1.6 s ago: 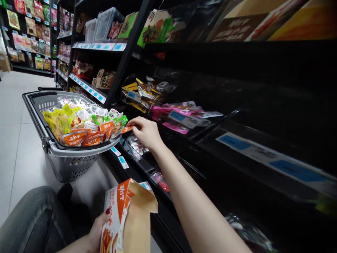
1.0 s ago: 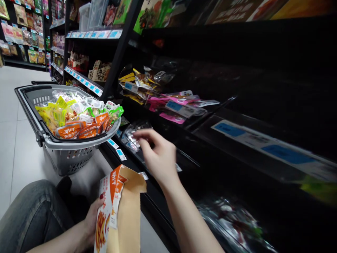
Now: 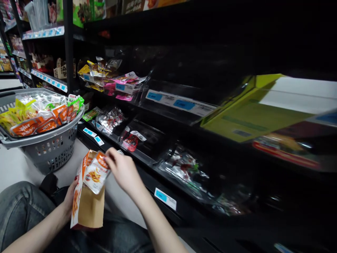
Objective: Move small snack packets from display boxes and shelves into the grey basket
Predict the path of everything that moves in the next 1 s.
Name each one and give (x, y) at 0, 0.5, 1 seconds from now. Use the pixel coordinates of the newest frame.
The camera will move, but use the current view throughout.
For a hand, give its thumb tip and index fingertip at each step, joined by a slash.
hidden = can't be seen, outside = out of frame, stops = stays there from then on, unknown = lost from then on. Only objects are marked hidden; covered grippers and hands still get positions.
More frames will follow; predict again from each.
orange-and-white display box for orange packets: (88, 193) (90, 192) (94, 182)
orange-topped snack packet: (96, 174) (147, 172) (96, 147)
right hand: (106, 158)/(103, 159) (125, 147)/(124, 150) (102, 143)/(102, 141)

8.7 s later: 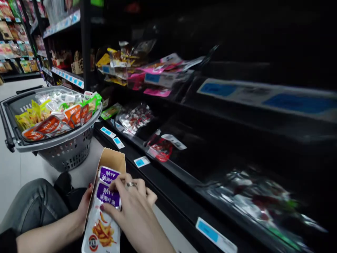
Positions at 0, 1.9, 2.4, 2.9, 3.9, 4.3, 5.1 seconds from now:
orange-and-white display box for purple packets: (104, 197) hidden hidden (118, 189) (106, 206) (105, 208) (114, 193)
purple-topped snack packet: (104, 219) hidden (35, 130) (49, 131) (54, 131) stops
purple-topped snack packet: (107, 179) hidden hidden (123, 194) (113, 195) (205, 245) (87, 158)
purple-topped snack packet: hidden hidden hidden hidden (108, 190) (110, 195) (115, 195)

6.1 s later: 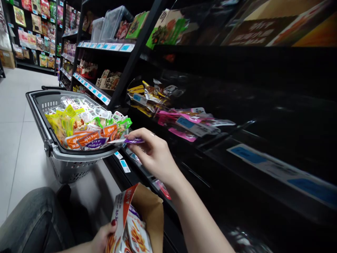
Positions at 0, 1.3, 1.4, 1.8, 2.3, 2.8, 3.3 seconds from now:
orange-and-white display box for purple packets: (136, 221) (132, 233) (128, 240) (125, 244) outside (124, 247) (122, 236)
purple-topped snack packet: (125, 141) (102, 145) stops
purple-topped snack packet: (137, 231) (135, 234) (134, 233) (133, 229) (165, 224) (178, 224) (132, 225)
purple-topped snack packet: hidden hidden hidden hidden outside (127, 240) hidden
left hand: (115, 218)/(142, 237) (114, 221)/(137, 243) (114, 222)/(135, 242) (115, 223)/(129, 230) (118, 230)/(132, 249) (113, 225)/(125, 237) (114, 223)/(126, 231)
right hand: (130, 143)/(127, 142) (107, 141)/(105, 143) (109, 146)/(108, 142) (141, 250)/(132, 228) (190, 237)/(187, 233) (180, 242)/(180, 227) outside

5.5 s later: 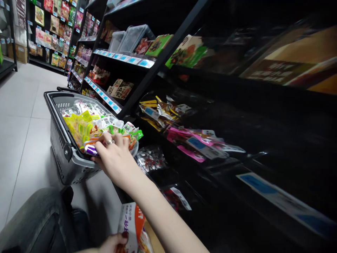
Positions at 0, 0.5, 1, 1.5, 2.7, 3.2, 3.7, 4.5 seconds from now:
orange-and-white display box for purple packets: hidden (135, 251) (128, 252) (123, 251) (138, 233) hidden hidden (128, 239)
purple-topped snack packet: (92, 149) (102, 149) stops
purple-topped snack packet: hidden (139, 240) (172, 234) (176, 230) (200, 213) (95, 161) (95, 147) (83, 143)
purple-topped snack packet: hidden hidden (131, 250) (127, 248) (135, 240) hidden hidden (135, 239)
right hand: (96, 155)/(97, 148) (154, 225)/(152, 216) (192, 245)/(188, 239) (180, 250)/(182, 229) (180, 217)/(179, 213) (117, 156)/(109, 155) (106, 154)/(104, 152) (135, 252)/(130, 236)

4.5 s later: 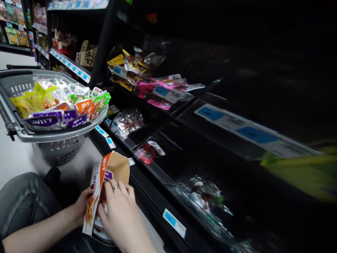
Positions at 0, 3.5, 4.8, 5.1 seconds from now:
orange-and-white display box for purple packets: (105, 193) (112, 181) (106, 202) (104, 198)
purple-topped snack packet: (106, 191) (56, 121) (43, 119) (43, 119)
purple-topped snack packet: hidden hidden (131, 187) (127, 178)
right hand: (106, 200)/(102, 190) (55, 119)/(59, 122) (146, 180)/(145, 186) (140, 186)/(140, 169)

